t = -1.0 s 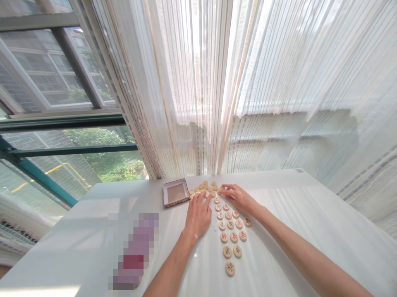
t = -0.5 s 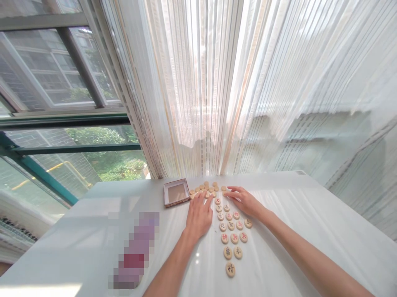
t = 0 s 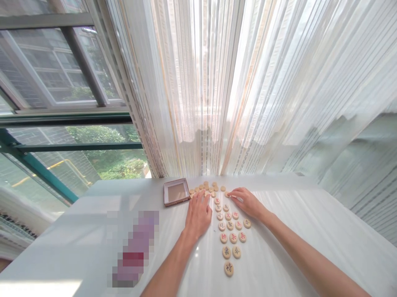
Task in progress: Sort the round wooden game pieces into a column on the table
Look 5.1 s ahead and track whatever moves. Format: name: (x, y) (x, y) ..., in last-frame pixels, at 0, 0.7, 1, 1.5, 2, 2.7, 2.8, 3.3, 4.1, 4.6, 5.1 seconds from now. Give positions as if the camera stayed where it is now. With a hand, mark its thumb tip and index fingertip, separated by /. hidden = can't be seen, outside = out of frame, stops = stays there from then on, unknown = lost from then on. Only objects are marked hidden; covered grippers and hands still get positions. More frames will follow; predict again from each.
left hand: (206, 206)/(211, 196) (206, 204)/(211, 201) (217, 235)/(218, 235) (222, 256)/(224, 250) (217, 238)/(217, 238) (225, 242)/(221, 242) (224, 242)/(222, 242) (226, 248)/(223, 239) (225, 250)/(225, 240) (226, 253)/(227, 241) (229, 256)/(231, 246)
right hand: (232, 197)/(227, 196) (237, 214)/(233, 212) (246, 210)/(240, 207) (256, 203)/(252, 200) (238, 232)/(231, 226) (231, 250)/(223, 242) (232, 250)/(224, 240) (233, 248)/(225, 237) (234, 246)/(225, 238) (233, 245)/(228, 242) (231, 246)/(232, 248)

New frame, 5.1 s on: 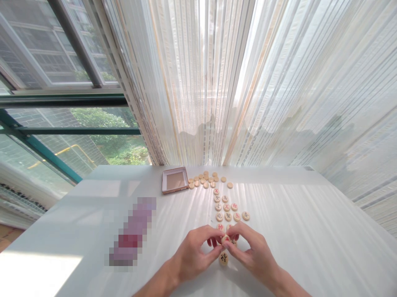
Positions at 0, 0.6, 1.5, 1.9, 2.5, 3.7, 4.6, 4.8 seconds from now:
round wooden piece with red chariot character: (225, 240) (224, 240) (220, 234) (218, 237) (219, 238) (221, 237) stops
left hand: (225, 248)/(227, 238) (223, 248)/(226, 237) (218, 237)/(221, 231) (222, 240)/(217, 234) (218, 231)/(217, 234) (223, 247)/(223, 235) stops
right hand: (227, 239)/(228, 241) (229, 236)/(227, 240) (227, 240)/(221, 233) (226, 244)/(220, 238) (225, 243)/(219, 238) (228, 237)/(222, 234) (227, 236)/(225, 240) (230, 236)/(224, 235)

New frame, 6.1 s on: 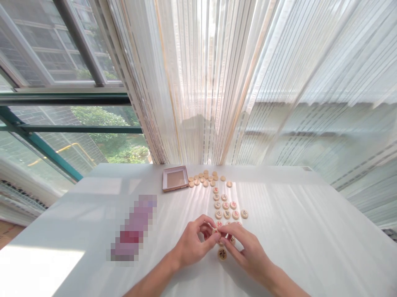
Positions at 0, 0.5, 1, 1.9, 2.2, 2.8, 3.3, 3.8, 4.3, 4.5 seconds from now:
round wooden piece with red chariot character: (216, 231) (217, 233) (219, 230) (222, 237) (214, 228) (207, 236) (210, 247) (211, 253) stops
left hand: (220, 235)/(216, 230) (217, 227)/(217, 231) (219, 235)/(222, 225) (224, 246)/(225, 234) (216, 236)/(216, 225) (207, 240)/(209, 235) (210, 254)/(211, 246) (210, 259)/(211, 251) stops
right hand: (224, 239)/(218, 232) (224, 238)/(218, 232) (227, 234)/(220, 228) (226, 234)/(225, 238) (234, 226)/(230, 222) (254, 199)/(251, 197) stops

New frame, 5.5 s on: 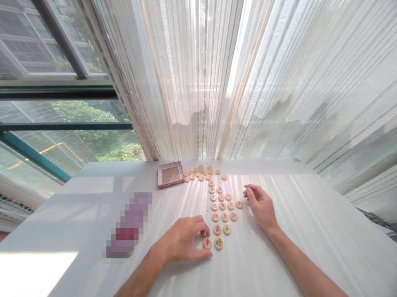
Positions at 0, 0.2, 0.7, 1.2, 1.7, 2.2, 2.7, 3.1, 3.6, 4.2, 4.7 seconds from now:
round wooden piece with red soldier character: (224, 177) (224, 177) (224, 177) (222, 183) (219, 191) (213, 208) (207, 228) (208, 228) (208, 229) (208, 225) (207, 224)
left hand: (209, 256)/(208, 239) (205, 227)/(204, 223) (195, 209)/(199, 203) (197, 195)/(198, 197) (219, 180)/(218, 183) (207, 219)/(206, 214) (206, 235)/(210, 223) (205, 233)/(210, 224) (203, 232)/(209, 227) (207, 229)/(210, 223) (207, 226)/(209, 221)
right hand: (247, 188)/(245, 188) (247, 188)/(245, 188) (237, 181)/(237, 180) unknown

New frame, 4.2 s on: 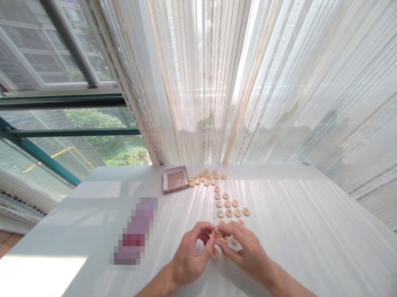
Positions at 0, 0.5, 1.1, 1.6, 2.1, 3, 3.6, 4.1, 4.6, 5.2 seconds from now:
round wooden piece with red soldier character: (216, 234) (215, 233) (216, 232) (217, 235) (218, 237) (219, 244) (217, 235) (216, 235) (214, 246) (216, 234)
left hand: (215, 238)/(218, 231) (215, 236)/(216, 229) (216, 238)/(216, 227) (216, 241)/(218, 231) (216, 244)/(219, 233) (216, 251)/(222, 241) (215, 242)/(218, 230) (215, 235)/(214, 233) (218, 239)/(210, 242) (215, 238)/(216, 231)
right hand: (221, 241)/(217, 231) (222, 238)/(218, 230) (225, 237)/(218, 229) (222, 235)/(218, 232) (223, 236)/(218, 235) (220, 238)/(223, 245) (223, 241)/(218, 231) (221, 241)/(216, 234) (217, 251)/(215, 250) (222, 241)/(217, 232)

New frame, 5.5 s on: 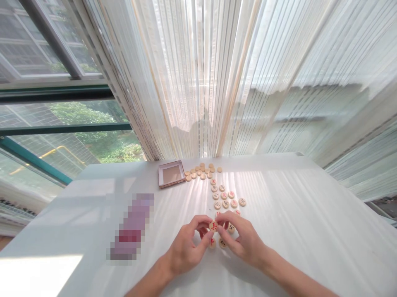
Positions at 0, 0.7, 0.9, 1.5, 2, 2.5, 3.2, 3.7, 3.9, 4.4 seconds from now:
round wooden piece with red soldier character: (213, 226) (215, 233) (215, 235) (210, 222) (211, 226) (209, 231) (211, 224) (213, 225) (214, 225) hidden
left hand: (212, 233)/(213, 224) (214, 242)/(218, 235) (214, 241)/(218, 233) (208, 227)/(208, 219) (207, 225)/(209, 223) (214, 231)/(206, 228) (210, 228)/(211, 220) (209, 232)/(214, 222) (210, 232)/(215, 225) (214, 239)/(218, 232)
right hand: (220, 228)/(216, 226) (213, 234)/(223, 235) (215, 229)/(221, 235) (221, 228)/(215, 221) (218, 231)/(212, 223) (214, 238)/(209, 231) (219, 229)/(212, 220) (219, 226)/(214, 224) (217, 227)/(216, 226) (215, 229)/(220, 232)

